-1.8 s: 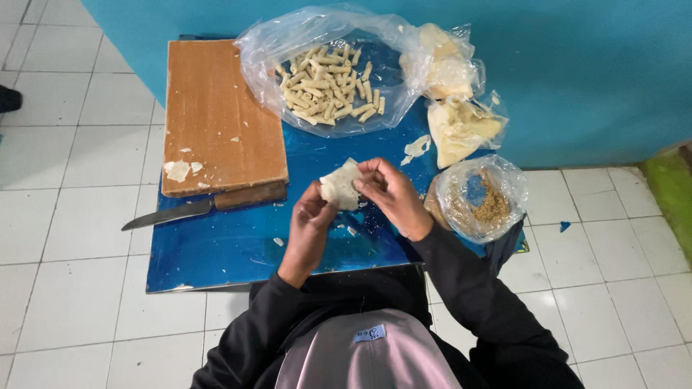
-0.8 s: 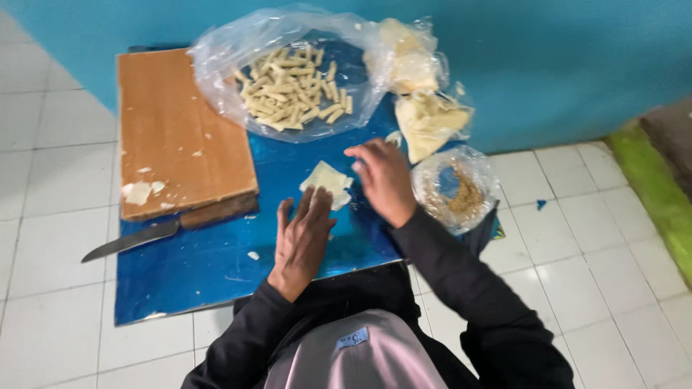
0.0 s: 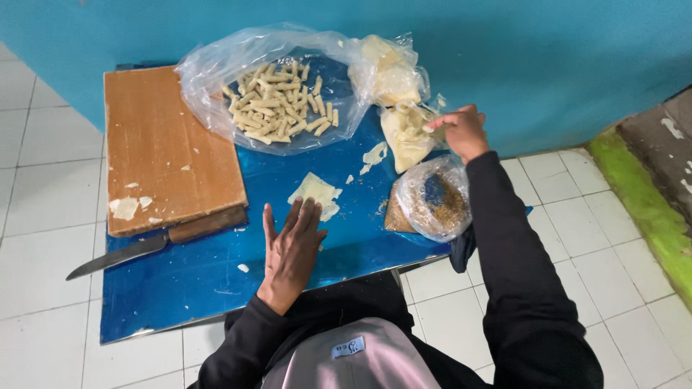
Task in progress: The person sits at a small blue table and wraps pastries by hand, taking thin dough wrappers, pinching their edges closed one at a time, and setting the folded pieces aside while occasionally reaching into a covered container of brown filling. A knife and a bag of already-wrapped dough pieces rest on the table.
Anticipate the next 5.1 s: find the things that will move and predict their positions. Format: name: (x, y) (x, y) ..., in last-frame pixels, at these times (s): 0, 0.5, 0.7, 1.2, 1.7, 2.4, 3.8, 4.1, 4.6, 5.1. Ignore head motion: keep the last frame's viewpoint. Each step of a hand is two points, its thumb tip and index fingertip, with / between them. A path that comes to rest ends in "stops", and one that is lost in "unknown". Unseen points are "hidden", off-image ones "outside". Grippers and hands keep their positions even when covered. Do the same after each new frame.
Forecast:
left hand: (323, 234)/(319, 207) (324, 233)/(322, 205) (325, 231)/(323, 206) (324, 232)/(321, 206) (324, 232)/(322, 206) (313, 221)/(313, 208) (308, 211)/(297, 203) (307, 210)/(298, 202) (315, 210)/(313, 199) (320, 230)/(321, 204)
right hand: (446, 121)/(422, 119) (347, 191)/(314, 184) (355, 191)/(319, 180) (355, 180)/(324, 165) (343, 175)/(321, 173) (451, 209)/(447, 215) (359, 223)/(343, 215) (340, 213)/(347, 203) (340, 212)/(331, 200) (341, 216)/(329, 203)

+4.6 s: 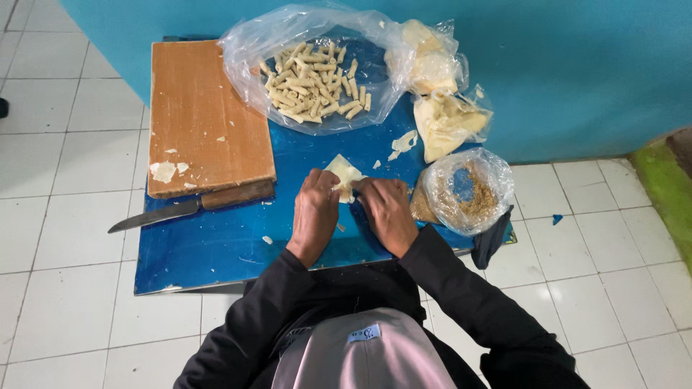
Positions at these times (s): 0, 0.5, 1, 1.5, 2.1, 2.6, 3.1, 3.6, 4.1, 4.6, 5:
thin pale dough wrapper: (344, 177) (343, 177) (343, 177) (344, 173) (342, 172) (343, 169) (342, 169) (342, 167) (346, 165) (346, 160) (353, 161)
left hand: (337, 192)/(336, 182) (340, 213)/(344, 188) (343, 214)/(344, 191) (339, 185)/(339, 185) (340, 197)/(341, 180) (338, 177)/(336, 175) (333, 190)/(336, 183) (339, 185)/(336, 178) (338, 174)/(338, 168) (330, 201)/(340, 180) (331, 202)/(340, 181)
right hand: (361, 197)/(354, 184) (363, 201)/(351, 187) (365, 196)/(353, 189) (352, 187)/(354, 184) (348, 185)/(350, 182) (346, 183)/(347, 179) (344, 181)/(348, 179) (347, 178)/(350, 175) (367, 182)/(349, 167) (366, 155)/(341, 141) (360, 161)/(356, 161)

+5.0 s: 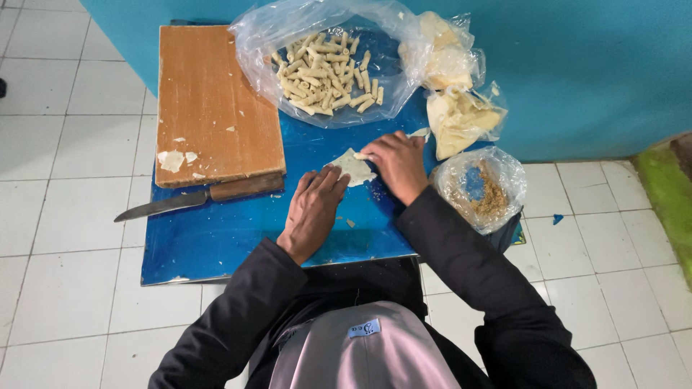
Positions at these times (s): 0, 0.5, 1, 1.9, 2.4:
thin pale dough wrapper: (360, 156) (345, 181) (354, 185) hidden hidden
left hand: (338, 196)/(347, 175) (357, 185)/(350, 172) (355, 185)/(349, 183) (337, 90)/(337, 71) (332, 176)/(320, 158)
right hand: (367, 155)/(363, 155) (367, 171)/(361, 170) (366, 185)/(367, 179) (510, 109)/(502, 106) (470, 189)/(457, 181)

